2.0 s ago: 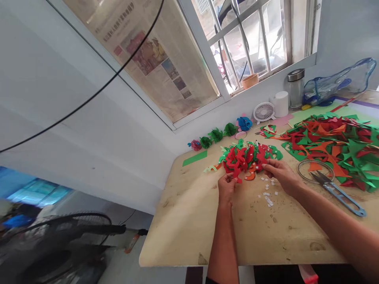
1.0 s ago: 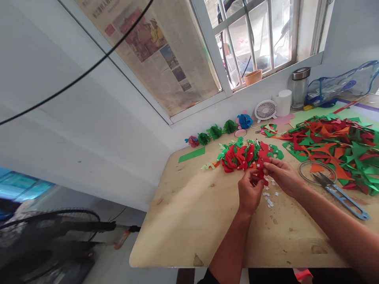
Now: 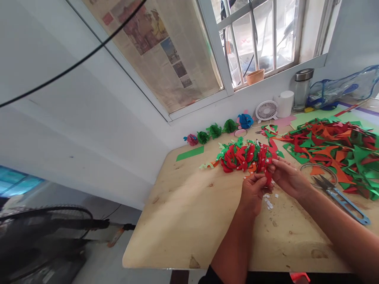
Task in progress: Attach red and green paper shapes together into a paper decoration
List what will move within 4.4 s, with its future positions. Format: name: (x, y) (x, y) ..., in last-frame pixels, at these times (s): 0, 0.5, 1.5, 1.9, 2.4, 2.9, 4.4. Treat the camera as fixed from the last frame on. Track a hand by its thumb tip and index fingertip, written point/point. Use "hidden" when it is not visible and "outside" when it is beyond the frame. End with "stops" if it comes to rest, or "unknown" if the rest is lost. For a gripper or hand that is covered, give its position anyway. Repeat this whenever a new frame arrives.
red paper cutout with white tape squares: (268, 160) (265, 157) (255, 163) (255, 164) (256, 166) stops
red paper cutout: (266, 176) (250, 167) hidden hidden hidden hidden hidden
left hand: (267, 178)/(266, 179) (251, 170)/(250, 170) (255, 173)/(256, 173) (254, 173)/(255, 173) (255, 173)/(257, 173) (254, 173)/(258, 174) (255, 175)/(256, 177)
right hand: (272, 161)/(274, 164) (265, 164)/(267, 168) (260, 176)/(264, 180) (262, 176)/(265, 181) (261, 176)/(263, 181) (259, 177)/(263, 183) (258, 178)/(261, 183)

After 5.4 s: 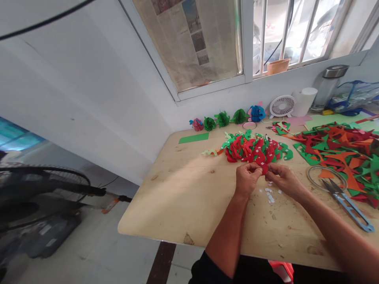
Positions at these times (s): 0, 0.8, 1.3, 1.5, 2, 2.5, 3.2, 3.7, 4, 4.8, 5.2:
left hand: (262, 170)/(264, 171) (262, 169)/(263, 171) (262, 170)/(263, 171) (261, 170)/(263, 171) (262, 170)/(263, 171) (262, 169)/(263, 171) (262, 170)/(263, 171) (262, 170)/(263, 170) (262, 170)/(263, 171) (264, 169)/(265, 170) (260, 163)/(258, 164)

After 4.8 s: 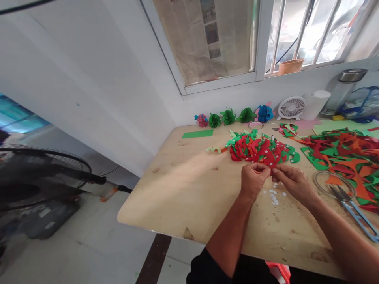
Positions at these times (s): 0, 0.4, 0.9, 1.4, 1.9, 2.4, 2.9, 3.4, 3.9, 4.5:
left hand: (270, 170)/(272, 171) (267, 164)/(265, 165) (276, 171)/(274, 159) (277, 171)/(273, 162) stops
right hand: (273, 171)/(275, 182) (274, 170)/(277, 182) (277, 172)/(278, 180) (278, 174)/(281, 182) (277, 174)/(277, 182) (280, 169)/(277, 181) (282, 166)/(279, 179) (281, 167)/(278, 179) stops

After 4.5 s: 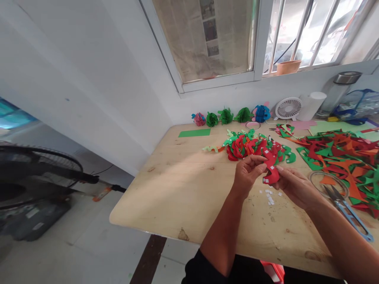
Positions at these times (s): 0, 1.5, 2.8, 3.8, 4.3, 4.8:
red paper cutout with white tape squares: (271, 166) (268, 166) (270, 170) (270, 171) (267, 172) (266, 173)
left hand: (268, 166)/(267, 162) (265, 166)/(261, 162) (265, 166)/(261, 163) (266, 170)/(269, 170) (261, 164)/(259, 163) (261, 163)/(257, 160)
right hand: (276, 168)/(274, 178) (272, 167)/(274, 185) (269, 171)/(268, 177) (270, 170)/(270, 179) (268, 173)/(266, 180) (266, 175)/(264, 181)

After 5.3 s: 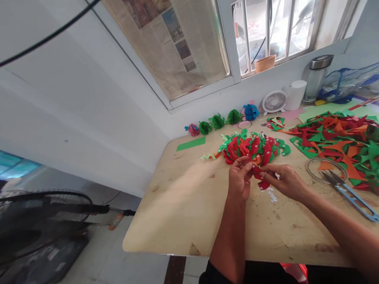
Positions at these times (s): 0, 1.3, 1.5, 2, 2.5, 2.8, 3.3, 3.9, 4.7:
left hand: (253, 164)/(248, 159) (251, 159)/(257, 162) (254, 160)/(257, 165) (256, 161)/(258, 169) (263, 164)/(262, 170) (265, 166)/(263, 172) (260, 163)/(260, 169) (258, 162)/(257, 168) (265, 168)/(265, 172)
right hand: (261, 174)/(260, 179) (261, 173)/(262, 179) (262, 172)/(263, 178) (260, 170)/(267, 180) (262, 168)/(267, 177) (264, 164)/(269, 173) (262, 170)/(265, 176) (261, 170)/(269, 178) (267, 163)/(267, 164)

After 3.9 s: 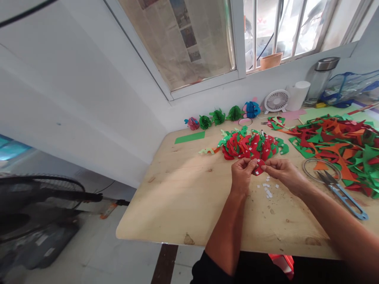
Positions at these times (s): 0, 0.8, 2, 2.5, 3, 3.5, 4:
red paper cutout with white tape squares: (258, 164) (263, 164) (262, 173) stops
left hand: (258, 158)/(256, 164) (263, 165)/(263, 169) (261, 165)/(264, 167) stops
right hand: (260, 166)/(267, 175) (266, 160)/(265, 161) (264, 164)/(258, 164) (263, 164)/(260, 164) (265, 163)/(262, 163) (265, 163)/(262, 165) (266, 161)/(264, 162)

